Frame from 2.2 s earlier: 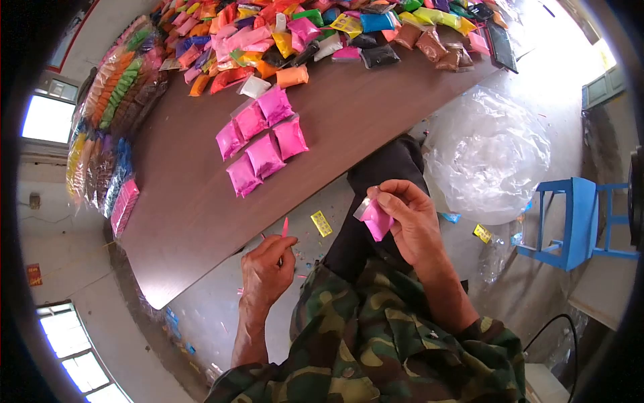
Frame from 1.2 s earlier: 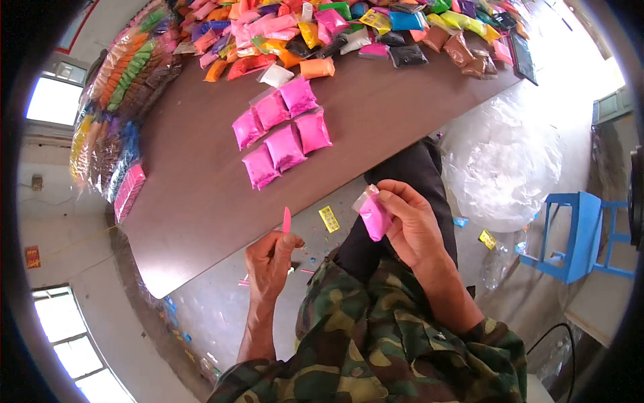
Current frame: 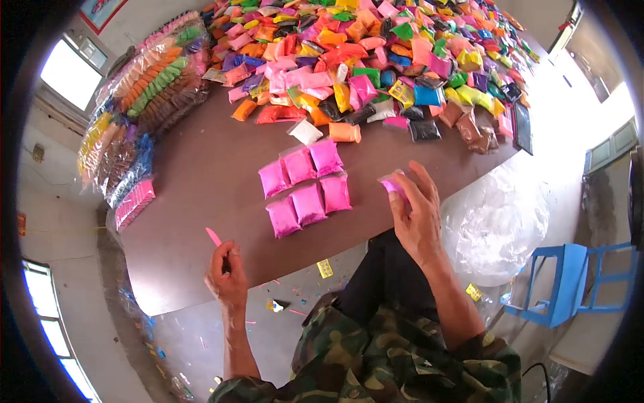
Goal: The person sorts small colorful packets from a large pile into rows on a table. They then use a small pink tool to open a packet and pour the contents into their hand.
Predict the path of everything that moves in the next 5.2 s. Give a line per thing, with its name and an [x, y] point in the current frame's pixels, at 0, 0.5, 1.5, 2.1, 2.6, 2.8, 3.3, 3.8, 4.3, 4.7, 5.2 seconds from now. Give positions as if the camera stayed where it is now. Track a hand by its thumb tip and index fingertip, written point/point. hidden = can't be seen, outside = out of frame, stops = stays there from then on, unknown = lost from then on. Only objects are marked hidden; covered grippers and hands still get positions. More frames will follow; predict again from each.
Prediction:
pink clay packet: [393, 185] [392, 184] [392, 193] [388, 195] [333, 193] stops
pink plastic knife tool: [218, 244] [220, 240] [219, 239] [219, 238] [219, 238] [220, 238] [221, 238] [220, 237] [218, 238] [218, 240] [231, 221]
left hand: [233, 249]/[232, 243] [231, 247]/[232, 242] [235, 243]/[232, 239] [234, 243]/[232, 237] [235, 244]/[232, 238] [236, 244]/[233, 237] [236, 244]/[233, 238] [236, 244]/[233, 237] [233, 244]/[229, 237] [232, 243]/[230, 237] [241, 238]/[236, 224]
right hand: [396, 194]/[400, 175] [380, 231]/[391, 189] [388, 230]/[404, 187] [382, 222]/[390, 195] [331, 218]/[333, 193] [331, 219]/[333, 190] [328, 222]/[327, 188] [342, 222]/[334, 191] [342, 217]/[339, 201] [353, 218]/[350, 200] [423, 235]/[425, 225]

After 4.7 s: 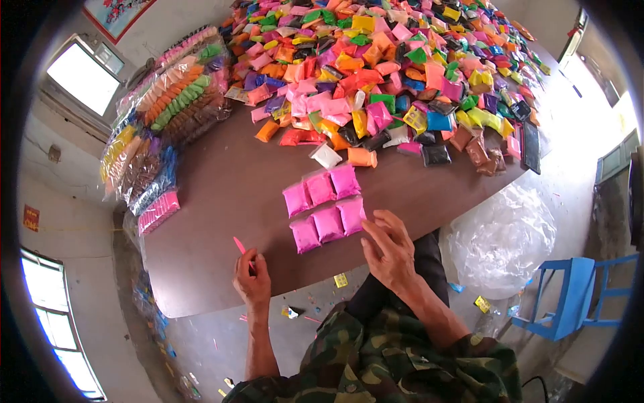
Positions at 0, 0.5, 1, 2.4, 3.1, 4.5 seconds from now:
pink plastic knife tool: [245, 253] [258, 239] [431, 268] [466, 181] stops
left hand: [257, 256]/[255, 251] [268, 254]/[264, 241] [434, 286]/[438, 256] [438, 230]/[435, 204] [480, 227]/[459, 164] [420, 243]/[457, 201]
right hand: [368, 238]/[366, 223] [430, 254]/[432, 245] [441, 265]/[428, 267] [440, 256]/[443, 244] [497, 210]/[494, 193] [470, 243]/[418, 219]

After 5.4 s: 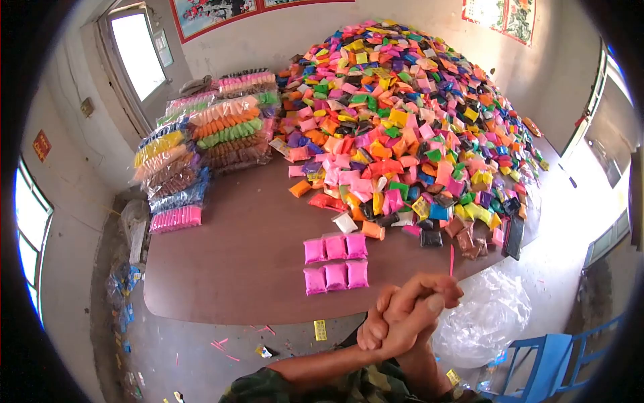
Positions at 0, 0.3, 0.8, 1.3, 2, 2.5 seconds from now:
left hand: [437, 325]/[457, 290] [437, 291]/[437, 260] [429, 275]/[430, 252] [445, 295]/[445, 264] [428, 291]/[437, 301] [418, 330]/[417, 320]
right hand: [440, 297]/[381, 306] [406, 289]/[354, 290] [439, 269]/[420, 256] [444, 275]/[427, 266] [475, 311]/[460, 297] [463, 322]/[466, 320]

